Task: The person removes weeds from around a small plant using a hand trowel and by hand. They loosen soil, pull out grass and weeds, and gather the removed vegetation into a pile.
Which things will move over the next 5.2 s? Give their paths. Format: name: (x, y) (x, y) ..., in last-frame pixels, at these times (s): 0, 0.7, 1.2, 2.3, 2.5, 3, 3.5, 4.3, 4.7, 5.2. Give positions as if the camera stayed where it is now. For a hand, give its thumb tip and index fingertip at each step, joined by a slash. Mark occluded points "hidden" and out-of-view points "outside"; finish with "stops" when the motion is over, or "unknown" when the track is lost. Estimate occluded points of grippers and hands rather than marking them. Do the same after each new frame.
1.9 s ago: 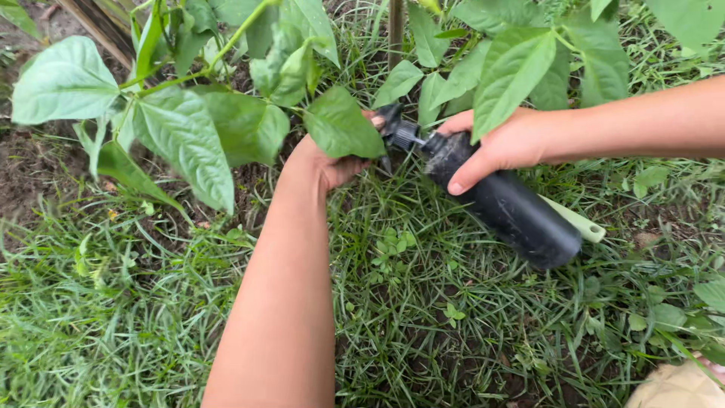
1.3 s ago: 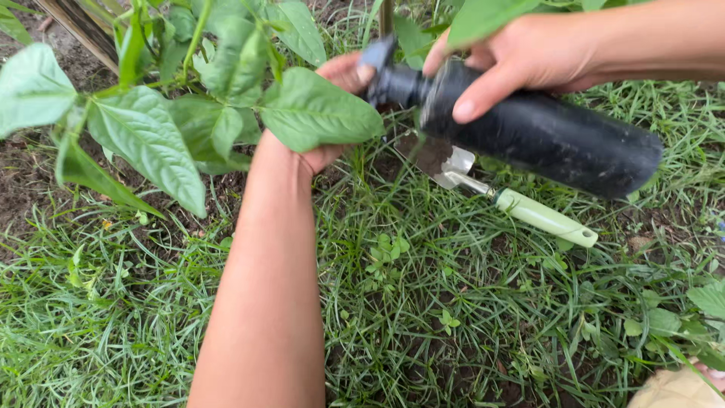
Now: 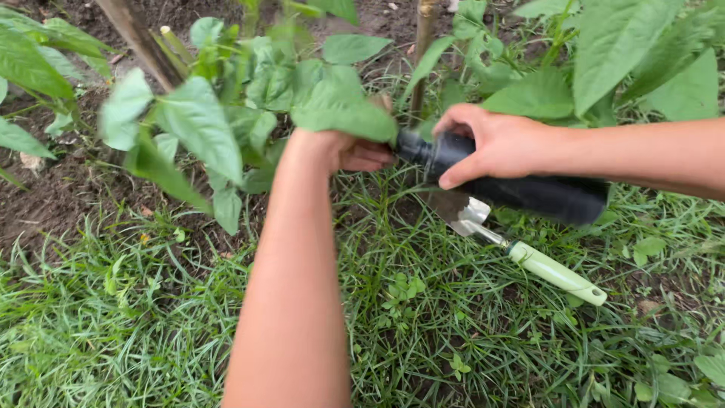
black spray bottle: (521, 187) (574, 227) (613, 205) (605, 149) stops
black trigger spray head: (406, 144) (458, 174) (491, 161) (613, 161) stops
hand trowel with pale green handle: (512, 248) (512, 248) (512, 248) (520, 240) (524, 222) (400, 200) (385, 200) (368, 189) (365, 190) (370, 181)
left hand: (389, 108)/(388, 126) (451, 172)/(468, 150) (485, 133)/(505, 140) (450, 199)/(446, 209) (413, 187)/(412, 192) (295, 131)/(284, 130) (251, 81)/(241, 92) (279, 82)/(266, 87) (264, 98)/(251, 107) (273, 129)/(267, 132)
right hand: (447, 184)/(440, 138) (508, 226)/(476, 194) (555, 206)/(512, 159) (534, 271)/(535, 237) (540, 259)/(536, 241) (429, 231)/(429, 207) (416, 236)/(421, 218) (397, 224)/(402, 211) (394, 225)/(400, 213) (402, 215)/(408, 206)

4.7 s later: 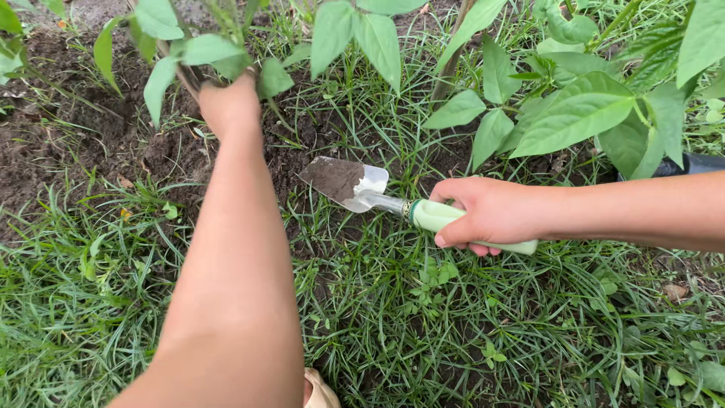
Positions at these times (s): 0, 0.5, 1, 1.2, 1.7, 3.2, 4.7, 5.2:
hand trowel with pale green handle: (411, 211) (422, 201) (509, 166) (524, 164) (539, 181) (556, 118) hidden hidden
left hand: (248, 71)/(230, 81) (260, 112)/(251, 115) (355, 142)/(357, 138) (351, 141)/(348, 146) (385, 143)/(376, 143) (412, 167)/(411, 170) (387, 101)/(381, 105) (390, 155)/(398, 159)
right hand: (432, 245)/(433, 227) (442, 233)/(443, 219) (516, 203)/(514, 176) (538, 197)/(532, 164) (541, 214)/(533, 192) (565, 121)/(537, 108) (554, 153)/(539, 157) (567, 154)/(554, 154)

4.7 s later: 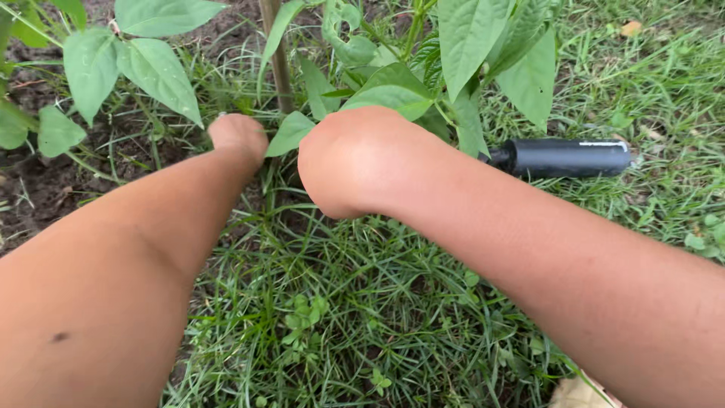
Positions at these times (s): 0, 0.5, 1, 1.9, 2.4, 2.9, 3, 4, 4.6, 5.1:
hand trowel with pale green handle: hidden hidden hidden (423, 178) (517, 103) (516, 88) (512, 84) (481, 86) (462, 85) (455, 88)
grass clump with soil-covered roots: hidden hidden hidden hidden (394, 149) (376, 137) (367, 133) (371, 157) (346, 164) (336, 151)
left hand: (255, 136)/(253, 140) (258, 194)/(272, 194) (286, 147)/(282, 149) (322, 175)/(331, 164) (378, 164)/(392, 148) (364, 154)/(365, 153) (357, 165)/(360, 163) (352, 146)/(351, 148) (327, 150)/(326, 135) (313, 137)/(312, 136)
right hand: (355, 190)/(352, 193) (367, 190)/(366, 188) (360, 182)/(363, 181) (496, 199)/(443, 173) (565, 156)/(523, 103) (553, 124)/(518, 74) (552, 116)/(517, 69) (511, 116)/(477, 77) (502, 113)/(467, 74) (494, 114)/(462, 80)

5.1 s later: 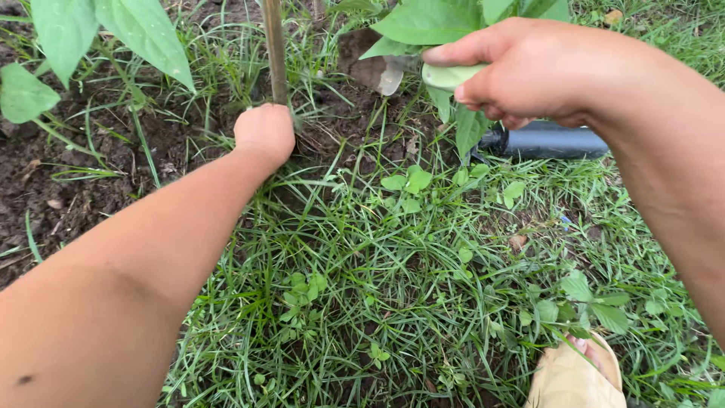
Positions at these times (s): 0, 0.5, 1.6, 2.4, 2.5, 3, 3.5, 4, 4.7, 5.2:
hand trowel with pale green handle: (424, 73) (428, 58) (421, 68) (412, 59) (410, 58) (403, 56) (382, 131) (400, 113) (361, 132) (369, 130)
grass clump with soil-covered roots: (308, 142) (322, 157) (339, 139) (303, 99) (305, 100) (331, 181) (309, 200) (317, 180) (289, 147) (282, 167)
left hand: (284, 127)/(282, 127) (296, 167)/(300, 153) (316, 121)/(312, 119) (303, 73)/(313, 70) (301, 76)/(301, 79) (305, 191)/(306, 182) (278, 174)/(290, 165) (280, 176)/(280, 175) (294, 182)/(304, 171) (253, 189)/(258, 181)
right hand: (462, 98)/(431, 65) (469, 86)/(433, 51) (448, 95)/(416, 62) (436, 88)/(413, 50) (436, 87)/(411, 48) (426, 85)/(399, 46) (414, 164)/(400, 128) (428, 137)/(413, 111) (416, 167)/(401, 149) (412, 151)/(416, 149)

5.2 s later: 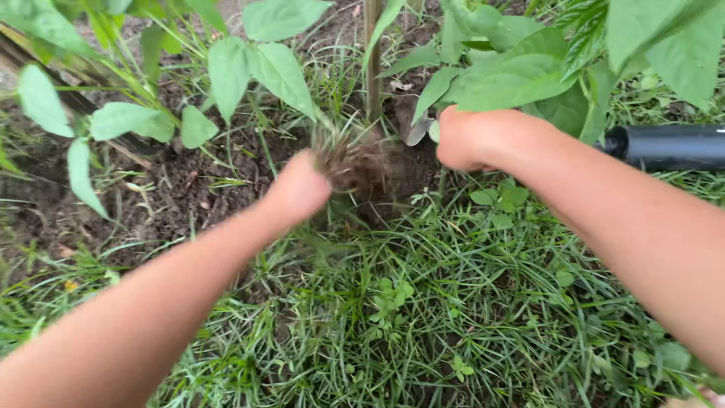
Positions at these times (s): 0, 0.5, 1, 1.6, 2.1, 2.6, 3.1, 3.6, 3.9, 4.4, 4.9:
hand trowel with pale green handle: (432, 128) (420, 122) (412, 114) (408, 125) (405, 133) (403, 115) (407, 116) (397, 117) (392, 112) (394, 110) (404, 103)
handful of green grass: hidden hidden (336, 156) (338, 113) (342, 129) (346, 143) (347, 138) (303, 107) (293, 96) (325, 102) (312, 63)
left hand: (326, 180)/(330, 173) (322, 111)/(321, 115) (310, 164)/(315, 152) (329, 105)/(328, 111) (335, 143)/(336, 141) (323, 124)/(323, 106) (320, 139)/(325, 134) (276, 114)/(276, 114) (263, 107)/(265, 107) (303, 76)/(302, 79) (294, 64)/(293, 60)
right hand: (472, 148)/(477, 145) (469, 152)/(469, 151) (454, 138)/(459, 145) (460, 158)/(456, 157) (434, 167)/(436, 165) (420, 165)/(421, 167) (401, 168)/(423, 128) (387, 176)/(405, 136) (388, 163)/(403, 139) (388, 168)/(406, 133) (399, 162)/(420, 116)

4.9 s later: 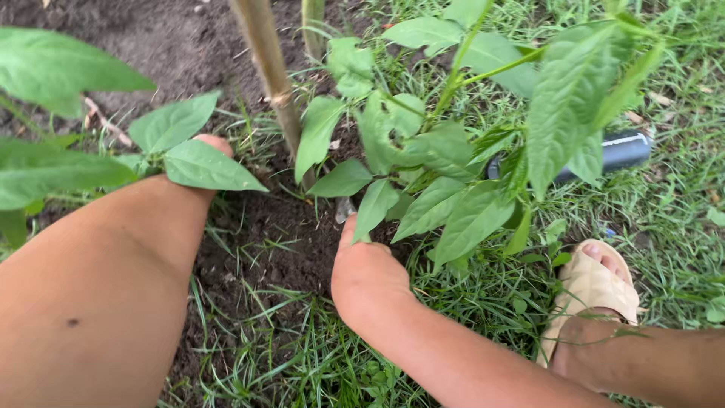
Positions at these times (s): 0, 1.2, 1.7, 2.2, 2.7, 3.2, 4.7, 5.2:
hand trowel with pale green handle: (346, 212) (331, 205) (329, 204) (338, 195) (339, 205) (323, 213) (271, 176) hidden
handful of green grass: (241, 142) (225, 141) (283, 241) (258, 157) (266, 195) hidden (98, 314) hidden
left hand: (222, 149)/(221, 143) (222, 164)/(222, 160) (249, 223)/(256, 216) (243, 137)/(240, 137) (265, 160)/(271, 157) (281, 145)/(281, 140) (46, 276)/(51, 268) (127, 200)/(132, 199)
right hand: (355, 275)/(363, 217) (342, 264)/(351, 209) (348, 260)/(348, 208) (350, 257)/(351, 203) (350, 265)/(354, 220) (340, 276)/(341, 224) (308, 173)/(307, 162) (262, 196)/(263, 185)

